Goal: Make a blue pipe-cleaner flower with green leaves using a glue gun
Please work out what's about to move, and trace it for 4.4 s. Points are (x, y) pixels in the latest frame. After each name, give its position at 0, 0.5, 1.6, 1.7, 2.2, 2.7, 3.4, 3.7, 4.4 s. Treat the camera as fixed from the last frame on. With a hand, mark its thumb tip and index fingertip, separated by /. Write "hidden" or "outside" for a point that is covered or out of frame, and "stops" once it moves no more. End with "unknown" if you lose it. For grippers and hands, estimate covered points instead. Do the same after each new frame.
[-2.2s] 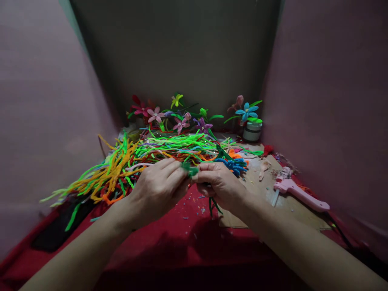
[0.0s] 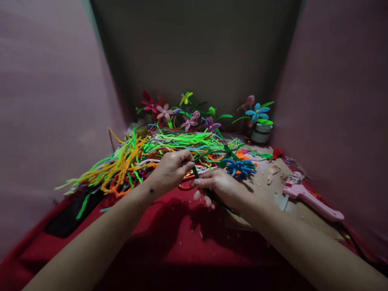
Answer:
dark green pipe-cleaner leaf: (198, 175) (194, 179) (193, 183) (194, 186) (195, 184) (194, 186) (209, 167) (212, 170) (218, 166)
left hand: (195, 164)/(193, 168) (186, 162)/(183, 166) (189, 165)/(187, 170) (189, 165)/(188, 169) (189, 165)/(186, 170) (190, 164)/(186, 168) (203, 181)/(192, 189) (205, 185)/(196, 189) (204, 182)/(198, 184)
right hand: (194, 182)/(193, 188) (195, 190)/(188, 194) (186, 175)/(187, 181) (186, 177)/(187, 181) (190, 174)/(186, 178) (186, 178)/(183, 187) (206, 158)/(203, 161) (209, 158)/(209, 160) (215, 154)/(217, 156)

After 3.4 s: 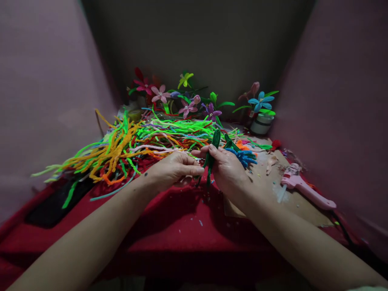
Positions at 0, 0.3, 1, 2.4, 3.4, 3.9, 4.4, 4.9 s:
dark green pipe-cleaner leaf: (212, 156) (214, 159) (220, 155) (214, 155) (192, 167) stops
left hand: (204, 170)/(192, 178) (207, 174)/(197, 179) (205, 171)/(199, 174) (195, 155)/(193, 158) (189, 146)/(187, 156) (187, 145)/(187, 155) (195, 154)/(187, 163) (193, 148)/(195, 152)
right hand: (208, 146)/(206, 150) (211, 147)/(211, 148) (218, 143)/(221, 144) (209, 146)/(207, 154) (188, 173)/(188, 183) (188, 173)/(189, 187) (193, 172)/(193, 186) (193, 173)/(194, 185)

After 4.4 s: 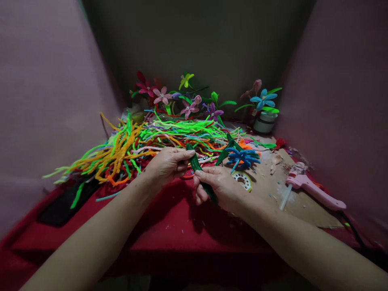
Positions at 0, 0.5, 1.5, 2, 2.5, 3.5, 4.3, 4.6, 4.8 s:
dark green pipe-cleaner leaf: (197, 168) (196, 167) (198, 161) (196, 163) (194, 160) (192, 161) (200, 175) stops
left hand: (197, 154)/(188, 163) (194, 148)/(197, 152) (201, 156)/(195, 164) (198, 153)/(187, 161) (196, 150)/(185, 158) (188, 146)/(180, 150) (200, 174)/(201, 177) stops
right hand: (194, 172)/(195, 186) (195, 173)/(196, 185) (197, 172)/(198, 183) (195, 174)/(195, 182) (196, 169)/(196, 176) (196, 171)/(197, 180) (201, 181)/(202, 187) (199, 181)/(208, 185) (200, 180)/(200, 181)

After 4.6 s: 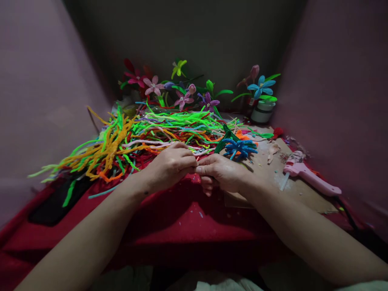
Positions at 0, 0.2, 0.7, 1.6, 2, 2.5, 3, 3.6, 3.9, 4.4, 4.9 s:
dark green pipe-cleaner leaf: (196, 166) (196, 165) (196, 162) (196, 164) (193, 150) (198, 158) (196, 153) (199, 162) (200, 170) (186, 133) (183, 138)
left hand: (196, 165)/(195, 171) (197, 165)/(196, 171) (193, 162)/(193, 168) (196, 163)/(198, 167) (192, 152)/(193, 155) (198, 163)/(197, 169) (192, 155)/(194, 156) (197, 159)/(196, 163) (192, 160)/(195, 166) (197, 150)/(197, 157) (198, 153)/(198, 156)
right hand: (194, 174)/(204, 177) (195, 172)/(196, 173) (208, 143)/(206, 150) (207, 162)/(206, 163) (200, 155)/(200, 160) (203, 157)/(203, 162) (198, 159)/(205, 162) (200, 156)/(198, 163) (198, 166)/(202, 172) (202, 150)/(203, 159) (197, 160)/(197, 164)

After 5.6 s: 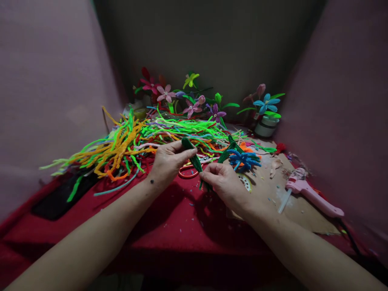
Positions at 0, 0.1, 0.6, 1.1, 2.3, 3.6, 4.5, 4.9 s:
dark green pipe-cleaner leaf: (194, 158) (194, 158) (211, 141) (209, 144) (207, 148) (209, 139) stops
blue pipe-cleaner flower: (244, 160) (244, 160) (244, 160) (244, 160) (245, 159) (229, 142) (225, 144) (224, 144)
small yellow and white spool: (241, 186) (241, 186) (241, 186) (241, 186) (241, 186) (218, 178) (210, 170) (210, 171)
left hand: (199, 152)/(197, 153) (196, 148)/(194, 152) (202, 156)/(197, 162) (215, 172)/(206, 170) (212, 168)/(204, 172) (210, 165)/(212, 164) (207, 163)/(208, 170) (206, 165)/(210, 170)
right hand: (200, 174)/(205, 182) (199, 175)/(205, 183) (210, 159)/(211, 167) (208, 162)/(208, 171) (237, 172)/(239, 180) (220, 157)/(228, 156) (212, 154)/(211, 153) (212, 157)/(210, 159)

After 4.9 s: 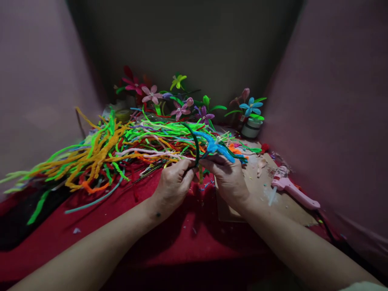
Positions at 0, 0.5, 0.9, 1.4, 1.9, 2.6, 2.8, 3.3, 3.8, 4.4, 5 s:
dark green pipe-cleaner leaf: (196, 144) (197, 141) (195, 141) (200, 143) (202, 142) (206, 166) (210, 159) (219, 147) (215, 156) (209, 149) (212, 143)
blue pipe-cleaner flower: (214, 148) (214, 146) (212, 142) (215, 147) (218, 147) (205, 154) (213, 146) (216, 141) (217, 141) (224, 142) (226, 147)
small yellow and white spool: (201, 175) (199, 177) (207, 179) (211, 180) (210, 180) (209, 185) (212, 179) (214, 180) (215, 183) (215, 179) (214, 179)
left hand: (196, 169)/(201, 174) (194, 166)/(197, 168) (193, 165)/(196, 168) (195, 167)/(197, 173) (197, 166)/(196, 168) (196, 171)/(191, 180) (199, 167)/(198, 175) (199, 168)/(197, 175) (199, 175)/(198, 186) (202, 170)/(196, 183) (202, 172)/(203, 174)
right hand: (202, 161)/(200, 163) (195, 165)/(195, 164) (198, 164)/(200, 164) (198, 167)/(197, 163) (200, 165)/(204, 168) (199, 173)/(202, 175) (200, 166)/(201, 167) (204, 163)/(208, 169) (204, 173)/(205, 170) (204, 170)/(208, 171) (205, 163)/(211, 169)

